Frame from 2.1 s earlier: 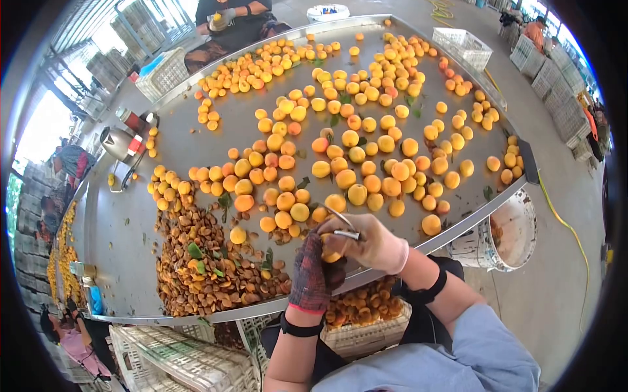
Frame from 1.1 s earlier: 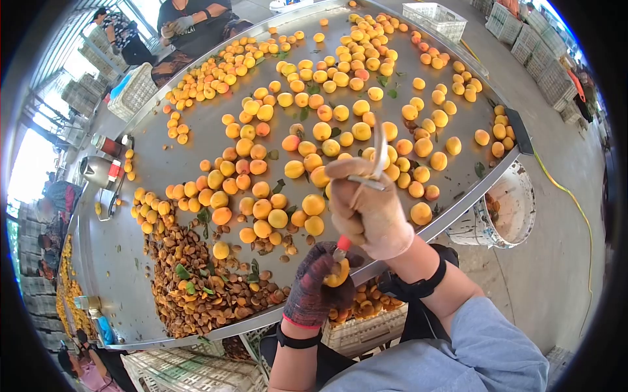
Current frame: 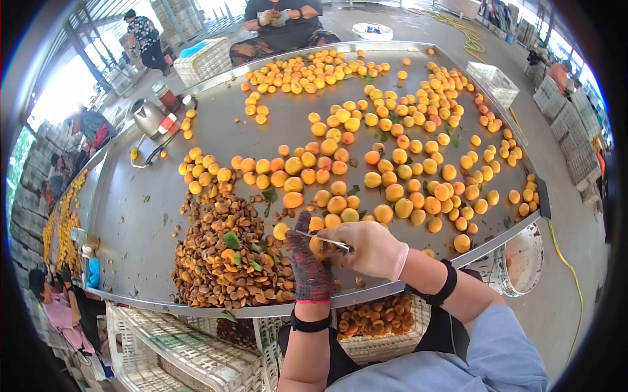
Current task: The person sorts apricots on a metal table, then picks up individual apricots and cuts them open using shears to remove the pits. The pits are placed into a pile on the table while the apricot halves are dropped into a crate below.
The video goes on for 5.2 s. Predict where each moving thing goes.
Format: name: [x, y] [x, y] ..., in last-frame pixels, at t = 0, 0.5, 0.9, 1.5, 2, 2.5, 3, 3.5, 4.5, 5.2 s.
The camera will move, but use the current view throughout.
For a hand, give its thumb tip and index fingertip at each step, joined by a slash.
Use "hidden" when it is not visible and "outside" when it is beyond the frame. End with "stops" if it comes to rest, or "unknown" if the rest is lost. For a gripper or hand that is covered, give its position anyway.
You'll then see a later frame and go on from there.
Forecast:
curved knife with red-tipped handle: [334, 243] [312, 260] [355, 229] [263, 232] [358, 216] [453, 188] [420, 219] [387, 245] [395, 241] [386, 235]
apricot: [318, 246] [297, 246] [314, 272] hidden hidden hidden hidden hidden hidden hidden
apricot: [282, 231] [282, 231] [282, 231] [278, 234] [342, 230] [361, 232] [357, 224] [364, 228] [385, 236] [383, 232]
left hand: [292, 228]/[306, 216] [282, 229]/[295, 223] [311, 260]/[315, 243] [369, 336]/[382, 324] [347, 252]/[326, 226] [370, 243]/[357, 220] [355, 227]/[358, 209] [363, 227]/[365, 214] [397, 242]/[380, 223] [395, 237]/[383, 213]
right hand: [334, 253]/[324, 236] [314, 263]/[310, 249] [341, 237]/[348, 224] [280, 237]/[273, 223] [341, 225]/[341, 217] [439, 190]/[433, 183] [407, 226]/[401, 221] [386, 254]/[376, 246] [385, 251]/[387, 245] [377, 257]/[373, 242]

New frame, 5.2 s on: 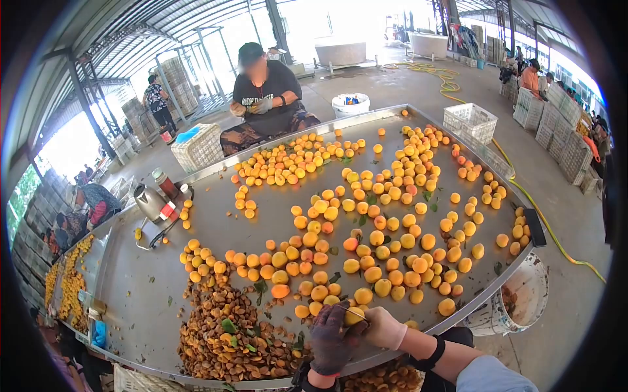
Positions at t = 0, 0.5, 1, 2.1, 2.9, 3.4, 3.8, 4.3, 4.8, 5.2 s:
curved knife with red-tipped handle: [361, 317] [356, 314] [358, 317] [382, 301] [369, 296] [310, 296] [307, 304] [332, 289] [318, 329] [325, 335]
apricot: [354, 317] [352, 314] [352, 317] [349, 319] [336, 333] [326, 342] [325, 337] [325, 347] [310, 323] [317, 323]
left hand: [362, 321]/[348, 304] [361, 319]/[346, 303] [368, 322]/[348, 307] [348, 323]/[345, 305] [304, 317]/[341, 318] [309, 323]/[326, 325] [323, 331]/[327, 324] [305, 322]/[333, 330] [290, 314]/[310, 310] [298, 315]/[318, 310]
right hand: [354, 337]/[350, 324] [351, 325]/[347, 320] [351, 335]/[348, 326] [364, 315]/[362, 313] [341, 291]/[336, 279] [291, 314]/[284, 309] [287, 314]/[276, 311] [317, 280]/[313, 273] [316, 339]/[308, 327] [325, 340]/[326, 329]

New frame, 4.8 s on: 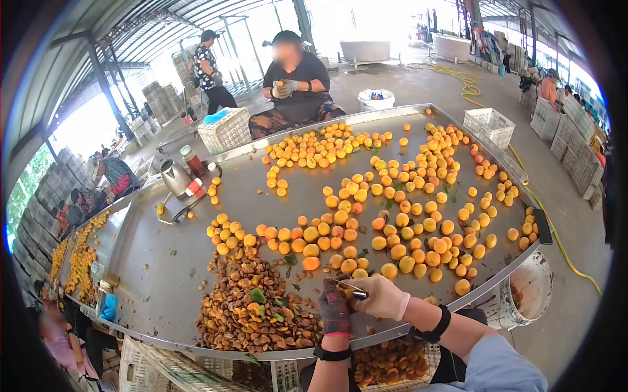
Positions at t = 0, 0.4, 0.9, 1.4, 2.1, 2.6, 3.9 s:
curved knife with red-tipped handle: [355, 291] [359, 299] [424, 273] [396, 390] outside outside [475, 282]
left hand: [327, 279]/[344, 277] [333, 282]/[350, 279] [392, 313]/[391, 303] [382, 317]/[378, 305] [376, 323]/[370, 311] [374, 326]/[368, 320] [364, 293]/[356, 294]
right hand: [353, 301]/[346, 289] [360, 304]/[361, 293] [407, 278]/[406, 270] outside outside outside [464, 290]/[458, 286]

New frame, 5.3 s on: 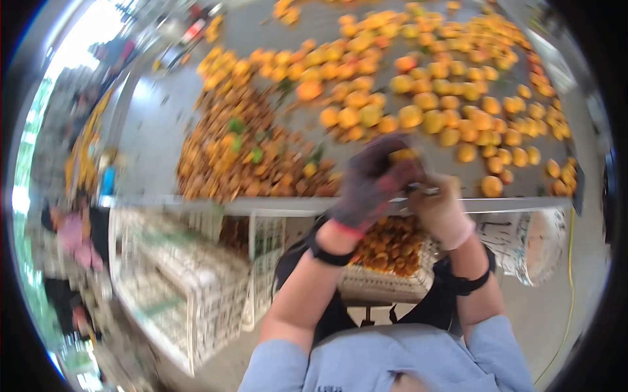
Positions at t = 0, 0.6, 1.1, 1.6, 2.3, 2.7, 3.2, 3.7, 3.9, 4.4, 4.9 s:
curved knife with red-tipped handle: [423, 187] [435, 184] [422, 190] [422, 188] [425, 191] [450, 167] [490, 159] [491, 174] [487, 140] [497, 134] [495, 119]
apricot: [402, 157] [409, 157] [407, 161] [418, 173] [396, 155] [417, 171] [395, 163] [411, 185] [402, 190] [394, 156] [340, 117]
left hand: [412, 167]/[408, 141] [405, 162]/[406, 139] [406, 162]/[405, 142] [426, 182]/[416, 153] [417, 180]/[403, 141] [419, 189]/[417, 154] [386, 149]/[399, 138] [410, 163]/[418, 165] [403, 162]/[412, 167] [397, 150]/[399, 134] [352, 122]/[344, 98]
right hand: [414, 193]/[405, 183] [422, 188]/[411, 182] [413, 198]/[405, 190] [412, 192]/[408, 184] [418, 207]/[409, 203] [429, 174]/[427, 161] [465, 156]/[453, 147] [478, 145]/[480, 124] [471, 123]/[469, 108] [482, 121]/[481, 103] [481, 107]/[478, 92]

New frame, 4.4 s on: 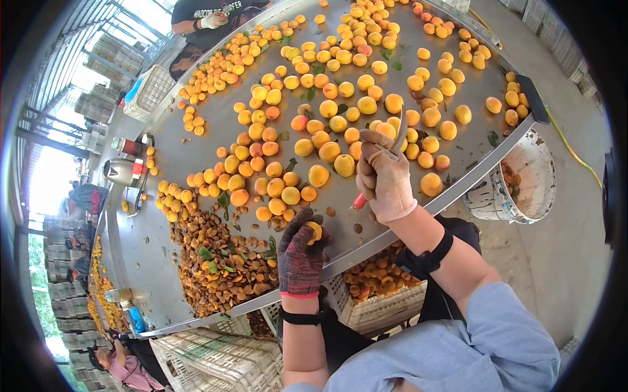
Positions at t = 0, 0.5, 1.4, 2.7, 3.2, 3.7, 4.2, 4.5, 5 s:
curved knife with red-tipped handle: [391, 154] [377, 146] [372, 156] [343, 237] [335, 229] [367, 196] [352, 185] [360, 164] [399, 145]
apricot: [312, 232] [257, 227] hidden hidden hidden hidden hidden hidden hidden
apricot: [263, 214] [263, 214] hidden [301, 222] [315, 220] [277, 211] [322, 209] [294, 209] [325, 228]
left hand: [308, 232]/[306, 213] [265, 228]/[250, 213] [294, 219]/[277, 203] [299, 232]/[300, 214] [332, 224]/[307, 209] [291, 214]/[275, 196] [332, 211]/[319, 188] [277, 207]/[300, 186] [306, 215]/[333, 213]
right hand: [367, 154]/[359, 136] [355, 148]/[344, 135] [352, 165]/[341, 155] [339, 249]/[329, 241] [336, 240]/[329, 238] [354, 221]/[346, 224] [333, 201]/[330, 201] [345, 178]/[336, 196] [368, 149]/[355, 137]

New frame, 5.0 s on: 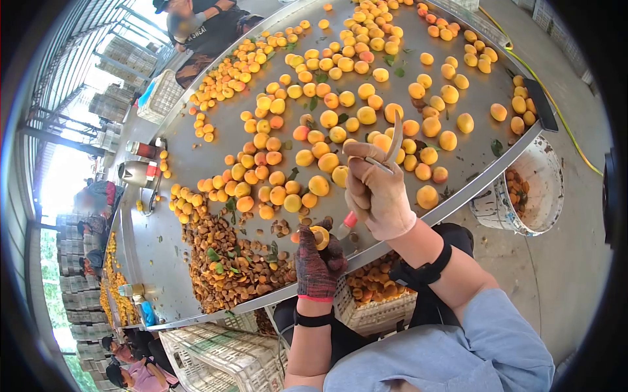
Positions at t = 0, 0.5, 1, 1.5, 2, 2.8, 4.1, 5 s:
curved knife with red-tipped handle: [383, 165] [365, 205] [371, 159] [320, 213] [346, 185] [318, 230] [331, 215] [347, 194]
apricot: [319, 237] [332, 227] [309, 228] [303, 230] hidden hidden hidden hidden
apricot: [266, 211] [266, 211] [266, 211] [266, 211] [266, 211] [286, 215] [323, 208] [331, 217]
left hand: [298, 227]/[325, 224] [325, 224]/[338, 221] [293, 222]/[318, 220] [288, 227]/[305, 219] [262, 217]/[255, 211] [263, 217]/[287, 207] [339, 216]/[315, 190] [335, 227]/[328, 201]
right hand: [351, 170]/[340, 157] [349, 195]/[327, 189] [362, 146]/[351, 135] [320, 218]/[314, 206] [332, 191]/[330, 183] [318, 241]/[309, 238] [331, 226]/[325, 222] [326, 218]/[323, 204]

